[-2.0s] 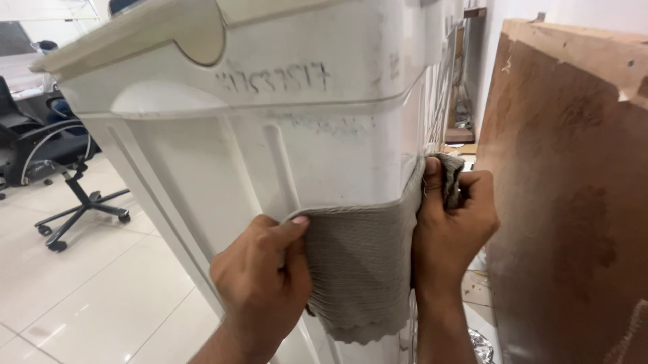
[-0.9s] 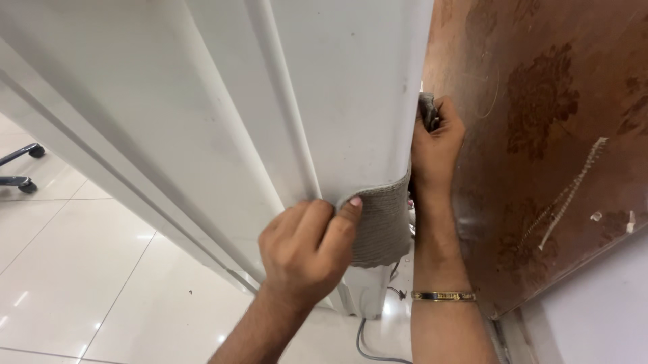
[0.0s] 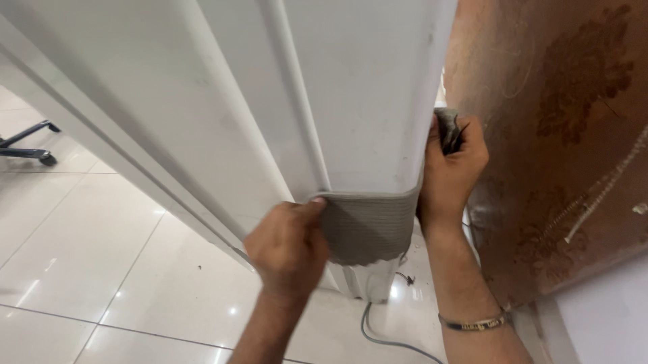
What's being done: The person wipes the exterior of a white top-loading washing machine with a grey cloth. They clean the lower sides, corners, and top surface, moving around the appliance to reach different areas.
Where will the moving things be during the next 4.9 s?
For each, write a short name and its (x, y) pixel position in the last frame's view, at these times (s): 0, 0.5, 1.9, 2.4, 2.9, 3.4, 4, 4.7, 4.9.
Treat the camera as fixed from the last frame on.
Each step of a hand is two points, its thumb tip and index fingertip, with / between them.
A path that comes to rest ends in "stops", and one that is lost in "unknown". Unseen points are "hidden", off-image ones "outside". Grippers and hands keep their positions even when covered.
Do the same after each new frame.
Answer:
grey ribbed cloth: (372, 227) (384, 247) (387, 282) (389, 280) (401, 289) (387, 295) (388, 307) (401, 323) (403, 326)
left hand: (309, 200)/(316, 205) (339, 228)/(344, 236) (343, 262)/(343, 276) (329, 263)/(330, 275) (367, 287)/(355, 310) (343, 282)/(339, 295) (347, 294)/(346, 301) (360, 312)/(363, 313) (359, 315)/(362, 315)
right hand: (430, 114)/(436, 141) (415, 133)/(426, 156) (439, 194)/(443, 211) (443, 208)/(451, 229) (452, 209)/(458, 231) (430, 222)/(440, 240) (431, 239)/(439, 256) (428, 257)/(440, 270) (429, 261)/(441, 275)

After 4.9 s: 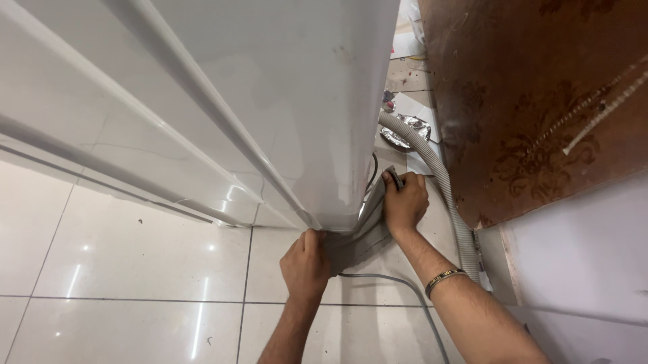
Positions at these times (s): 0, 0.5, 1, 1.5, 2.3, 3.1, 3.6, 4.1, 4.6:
grey ribbed cloth: (361, 241) (362, 235) (361, 235) (358, 255) (362, 254) (367, 251) (362, 249) (356, 246) (361, 245)
left hand: (317, 238)/(319, 238) (317, 239)/(313, 241) (319, 238)/(330, 235) (342, 245)/(346, 237) (347, 245)/(357, 237) (355, 239)/(366, 232) (347, 239)/(354, 230) (342, 238)/(348, 231) (339, 235)/(347, 226)
right hand: (386, 175)/(397, 186) (397, 186)/(409, 196) (401, 179)/(386, 184) (368, 207)/(360, 202) (368, 221)/(361, 211) (380, 212)/(374, 202) (369, 223)/(367, 219) (372, 202)/(367, 193) (377, 220)/(371, 210)

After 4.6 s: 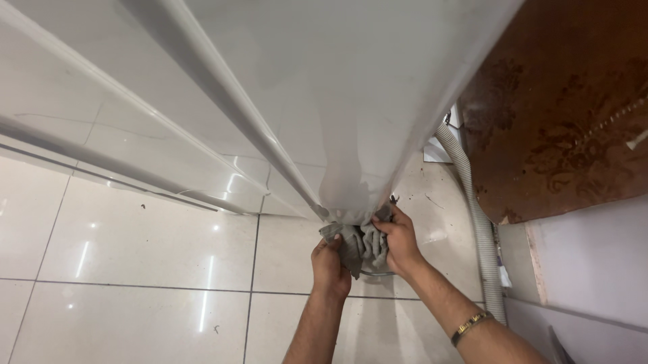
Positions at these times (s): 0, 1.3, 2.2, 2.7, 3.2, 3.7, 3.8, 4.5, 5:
grey ribbed cloth: (360, 246) (368, 239) (372, 247) (358, 233) (354, 229) (361, 234) (376, 224) (366, 234) (367, 234)
left hand: (336, 236)/(344, 226) (360, 236)/(360, 229) (364, 247)/(372, 236) (356, 241)/(355, 227) (355, 247)/(353, 230) (368, 235)/(356, 228) (373, 239)/(371, 228) (365, 253)/(365, 234) (363, 248)/(363, 230)
right hand: (375, 219)/(369, 208) (375, 231)/(378, 218) (382, 234)/(384, 231) (359, 241)/(350, 232) (357, 235)/(342, 236) (373, 232)/(360, 231) (385, 232)/(382, 227) (373, 241)/(371, 245) (371, 236)/(369, 238)

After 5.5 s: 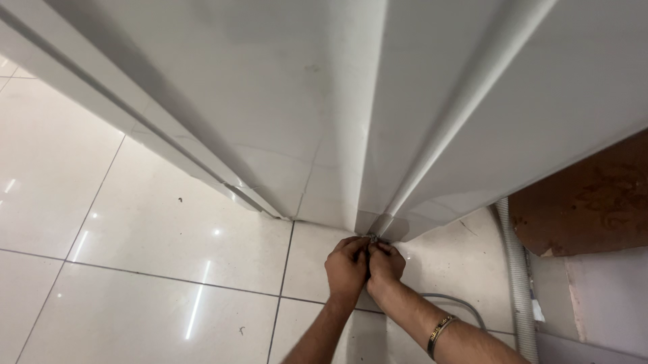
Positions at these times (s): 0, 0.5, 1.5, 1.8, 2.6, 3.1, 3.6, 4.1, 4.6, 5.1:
grey ribbed cloth: (371, 247) (350, 244) (308, 255) (312, 245) (308, 220) (312, 234) (310, 232) (306, 231) (321, 237) (326, 216)
left hand: (360, 250)/(367, 238) (341, 235)/(343, 225) (295, 216)/(294, 223) (280, 204)/(268, 213) (316, 265)/(314, 212) (291, 239)/(298, 234) (300, 240)/(291, 226) (287, 258)/(280, 248) (299, 223)/(300, 225) (312, 208)/(312, 204)
right hand: (372, 246)/(375, 244) (357, 235)/(358, 234) (334, 237)/(332, 237) (337, 231)/(350, 235) (327, 219)/(318, 226) (326, 233)/(330, 222) (298, 259)/(307, 188) (330, 223)/(333, 223) (348, 222)/(344, 226) (349, 218)/(344, 213)

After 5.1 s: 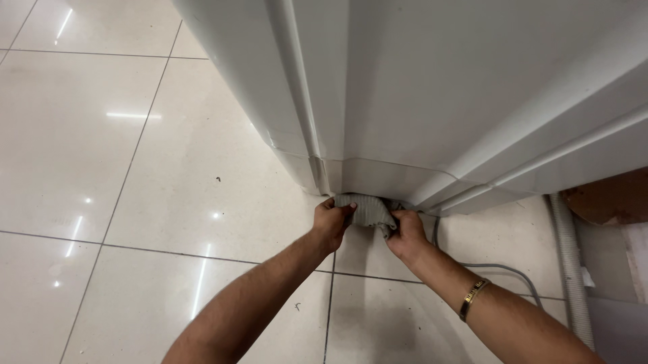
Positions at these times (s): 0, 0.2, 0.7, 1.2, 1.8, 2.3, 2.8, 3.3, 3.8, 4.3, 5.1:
grey ribbed cloth: (369, 210) (371, 214) (374, 213) (374, 215) (373, 211) (374, 211) (380, 200) (381, 182) (381, 168) (379, 169) (467, 152)
left hand: (355, 203)/(351, 199) (354, 205)/(345, 194) (356, 202)/(356, 198) (351, 208)/(353, 202) (350, 205)/(350, 195) (349, 208)/(349, 197) (352, 194)/(354, 186) (345, 177)/(347, 167) (336, 163)/(337, 154) (322, 187)/(318, 144) (411, 173)/(437, 173)
right hand: (393, 210)/(385, 206) (397, 211)/(395, 200) (399, 211)/(396, 201) (393, 213)/(390, 210) (405, 207)/(402, 199) (409, 211)/(408, 203) (422, 209)/(413, 200) (438, 193)/(422, 185) (446, 177)/(430, 173) (438, 192)/(428, 181) (499, 199)/(480, 170)

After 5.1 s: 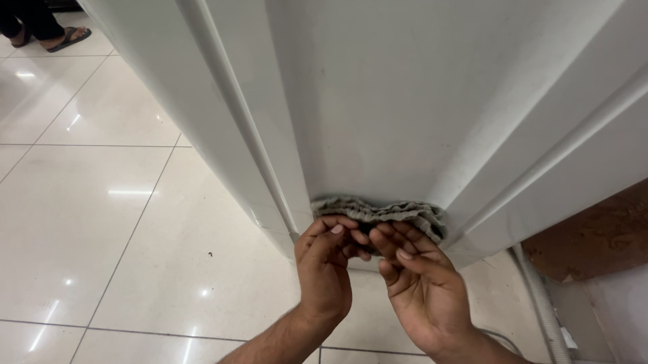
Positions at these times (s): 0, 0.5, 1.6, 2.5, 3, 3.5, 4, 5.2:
grey ribbed cloth: (378, 213) (373, 186) outside outside outside outside hidden outside
left hand: (336, 226)/(353, 226) (330, 181)/(351, 199) outside outside outside outside outside outside
right hand: (405, 250)/(395, 228) (412, 195)/(390, 202) outside outside outside outside unknown

